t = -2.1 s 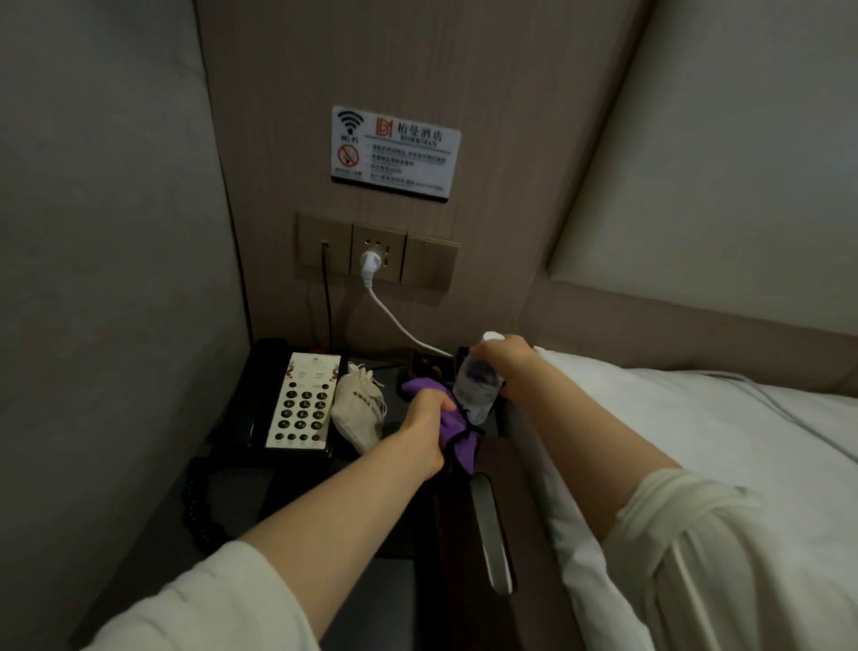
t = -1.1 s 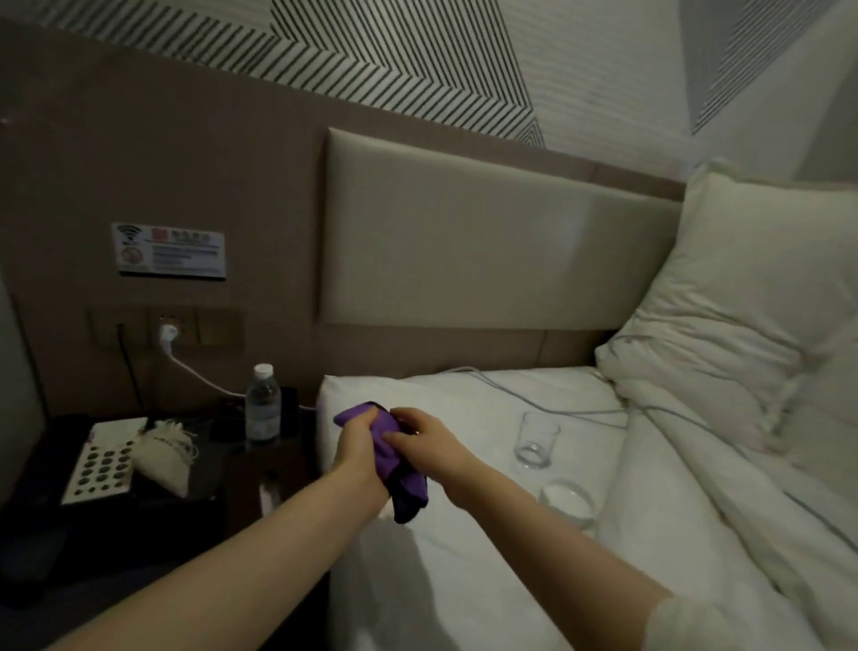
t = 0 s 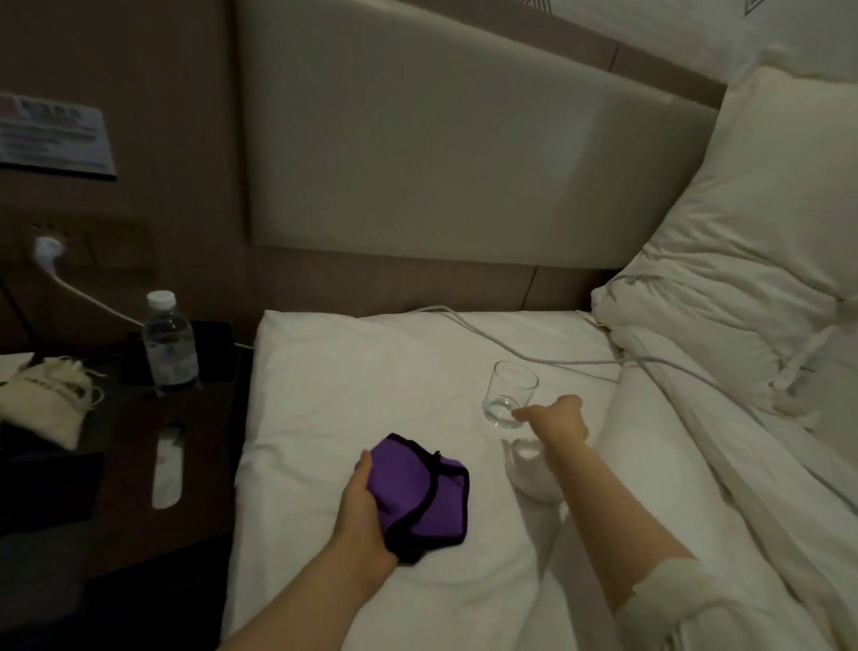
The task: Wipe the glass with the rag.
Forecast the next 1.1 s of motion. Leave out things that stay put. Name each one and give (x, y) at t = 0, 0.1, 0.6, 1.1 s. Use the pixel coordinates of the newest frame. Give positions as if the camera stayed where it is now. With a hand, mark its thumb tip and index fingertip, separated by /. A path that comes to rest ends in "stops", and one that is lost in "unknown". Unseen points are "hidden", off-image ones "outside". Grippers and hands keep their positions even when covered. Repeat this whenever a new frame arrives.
clear drinking glass: (509, 393) (509, 393) (505, 391) (449, 389)
left hand: (376, 449)/(416, 463) (373, 451)/(417, 466) (379, 450)/(432, 472) (371, 452)/(425, 467)
right hand: (516, 414)/(559, 410) (503, 406)/(546, 403) (483, 395)/(519, 391) (426, 379)/(446, 383)

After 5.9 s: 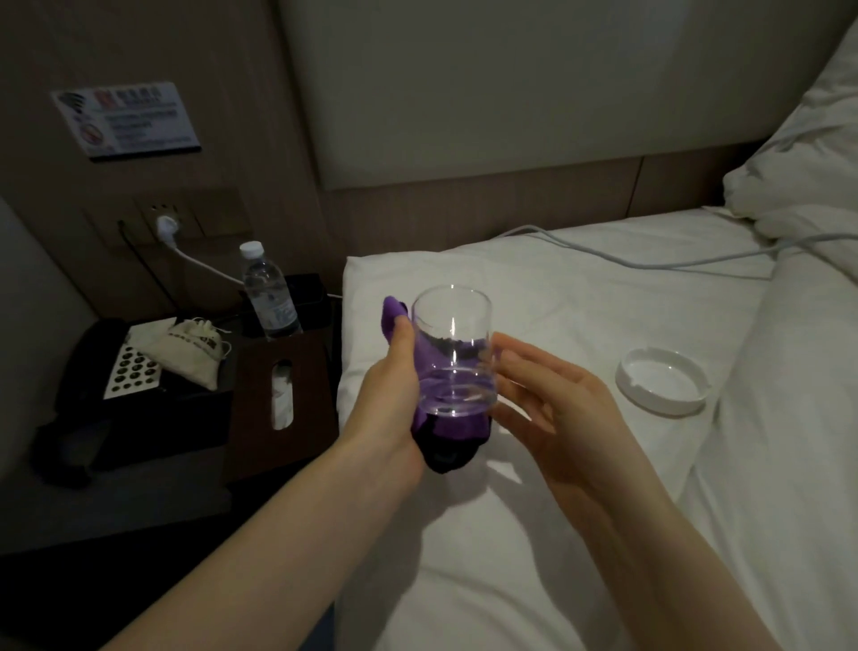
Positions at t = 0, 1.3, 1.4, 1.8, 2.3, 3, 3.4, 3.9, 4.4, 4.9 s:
purple rag with black trim: hidden (469, 435) (452, 414) (456, 367) (536, 356) (472, 404) (472, 423) (539, 362) (530, 359) (464, 357)
clear drinking glass: hidden (466, 362) (471, 356) (489, 349) (508, 306) (498, 334) (498, 353) (566, 376) (562, 331) (506, 355)

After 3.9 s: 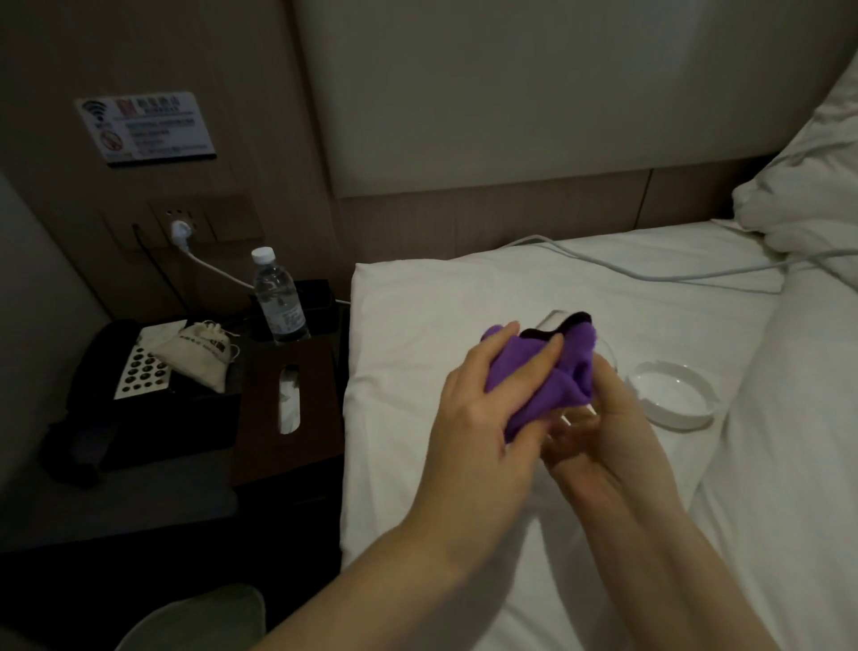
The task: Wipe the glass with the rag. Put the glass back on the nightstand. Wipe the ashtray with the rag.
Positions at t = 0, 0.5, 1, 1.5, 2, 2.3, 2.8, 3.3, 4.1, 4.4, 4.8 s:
purple rag with black trim: (547, 375) (537, 372) (472, 368) (442, 422) (243, 464) (135, 435) (63, 417) (166, 460) (183, 474) (180, 467) (143, 454)
clear drinking glass: (574, 389) (571, 345) (516, 367) (478, 406) (244, 421) (117, 398) (157, 378) (193, 385) (205, 399) (203, 400) (203, 406)
left hand: (550, 407)/(565, 324) (552, 374)/(494, 320) (463, 316)/(513, 339) (442, 372)/(488, 381) (256, 413)/(292, 414) (139, 394)/(161, 377) (54, 396)/(60, 386) (152, 443)/(169, 391) (166, 452)/(181, 407) (161, 447)/(160, 415) (123, 437)/(133, 409)
right hand: (572, 346)/(542, 345) (567, 336)/(527, 352) (522, 355)/(503, 351) (464, 401)/(488, 360) (207, 456)/(270, 375) (81, 416)/(140, 354) (128, 375)/(192, 353) (166, 392)/(212, 360) (178, 414)/(222, 374) (179, 417)/(235, 374) (192, 421)/(255, 373)

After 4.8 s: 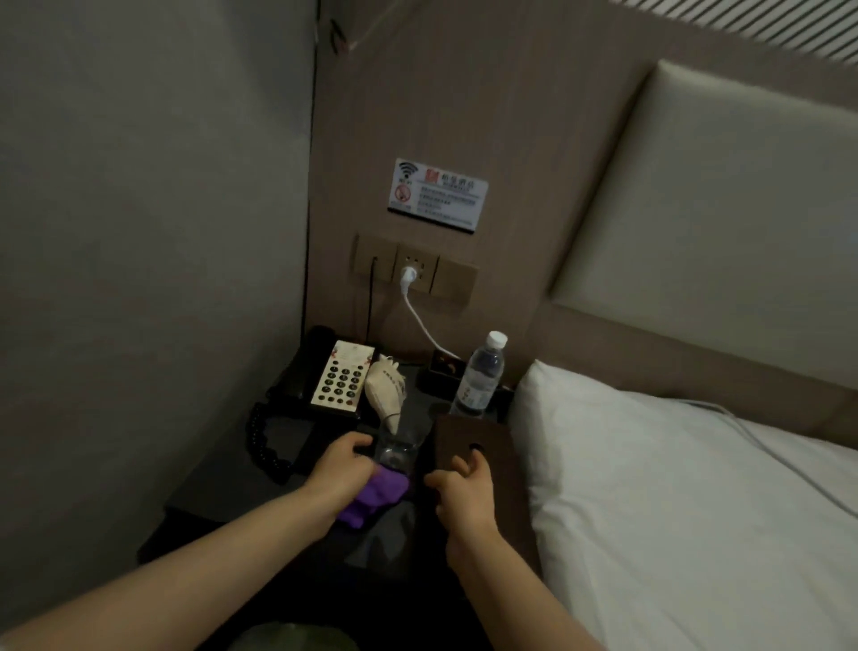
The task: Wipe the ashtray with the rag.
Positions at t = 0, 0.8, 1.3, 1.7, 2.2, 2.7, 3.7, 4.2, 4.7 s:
purple rag with black trim: (375, 493) (772, 647) outside outside outside outside (455, 577) (264, 545) (209, 477)
white round ashtray: outside outside outside outside (817, 645) outside (523, 532) (377, 508) (356, 485)
left hand: (371, 473)/(372, 442) (779, 591)/(807, 611) (797, 644)/outside (797, 647)/(815, 643) (792, 647)/(783, 633) (762, 632)/(750, 614) (463, 526)/(479, 502) (260, 478)/(305, 450) (160, 462)/(203, 402)
right hand: (424, 481)/(469, 449) (789, 590)/(783, 565) outside outside outside outside (493, 611)/(549, 471) (298, 602)/(385, 429) (261, 583)/(380, 409)

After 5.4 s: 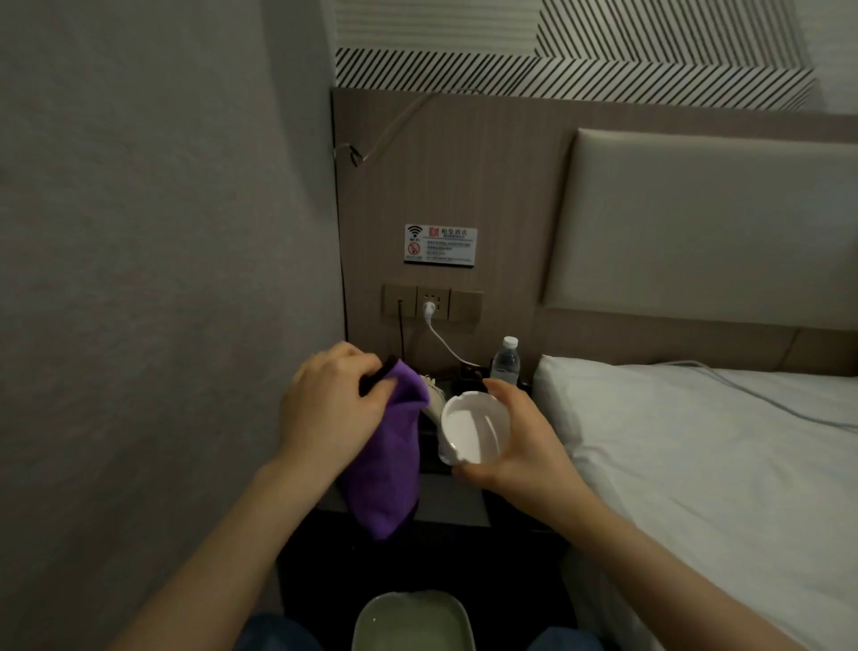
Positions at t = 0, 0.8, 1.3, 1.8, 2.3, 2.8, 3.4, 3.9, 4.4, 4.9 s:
purple rag with black trim: (387, 450) (485, 404) (521, 463) (497, 426) (512, 436) (487, 429) (467, 453) (484, 454) (470, 465) (438, 462)
white round ashtray: (475, 430) hidden hidden (463, 460) (470, 480) (479, 454) (490, 421) (493, 431) (495, 440) (461, 431)
left hand: (392, 372)/(379, 382) (476, 268)/(496, 280) (507, 438)/(493, 428) (477, 424)/(490, 417) (492, 427)/(498, 440) (500, 435)/(514, 435) (481, 442)/(497, 456) (486, 438)/(495, 456) (463, 436)/(467, 432) (456, 451)/(462, 445)

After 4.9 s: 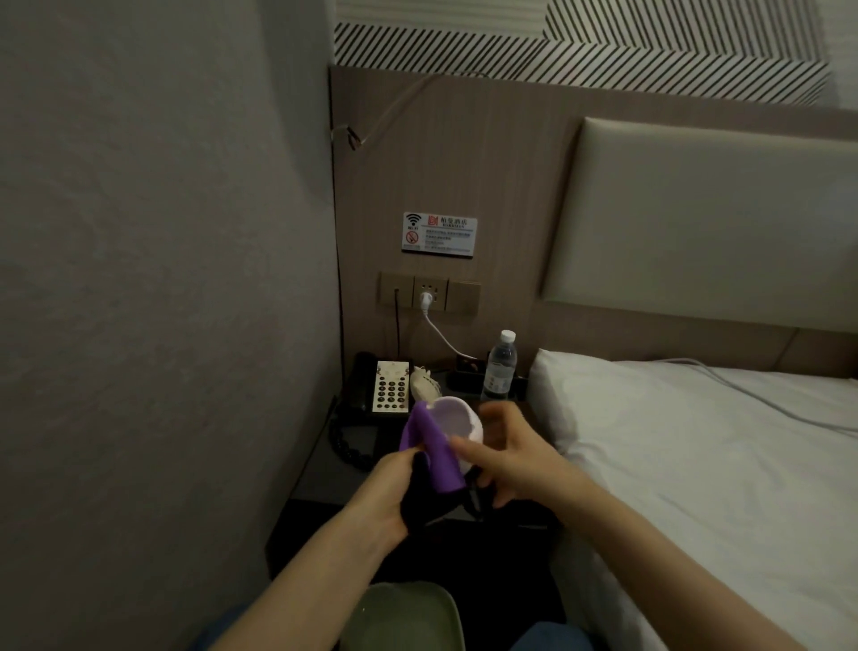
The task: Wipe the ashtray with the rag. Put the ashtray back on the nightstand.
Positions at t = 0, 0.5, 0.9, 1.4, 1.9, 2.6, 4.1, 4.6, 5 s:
purple rag with black trim: (430, 460) (424, 465) (425, 400) (498, 404) (466, 402) (399, 419) (350, 444) (371, 448) (376, 450)
white round ashtray: (454, 430) (474, 464) (475, 440) (478, 438) (481, 436) (421, 456) (392, 428) (397, 434) (400, 429)
left hand: (449, 450)/(455, 444) (437, 435)/(454, 446) (405, 378)/(405, 372) (518, 435)/(533, 382) (466, 421)/(476, 385) (395, 413)/(420, 418) (356, 425)/(354, 431) (374, 429)/(375, 437) (385, 430)/(387, 439)
right hand: (445, 442)/(466, 416) (455, 491)/(441, 421) (471, 451)/(452, 418) (483, 400)/(452, 394) (475, 403)/(446, 414) (398, 441)/(393, 446) (375, 441)/(404, 410) (380, 445)/(409, 418) (383, 441)/(410, 414)

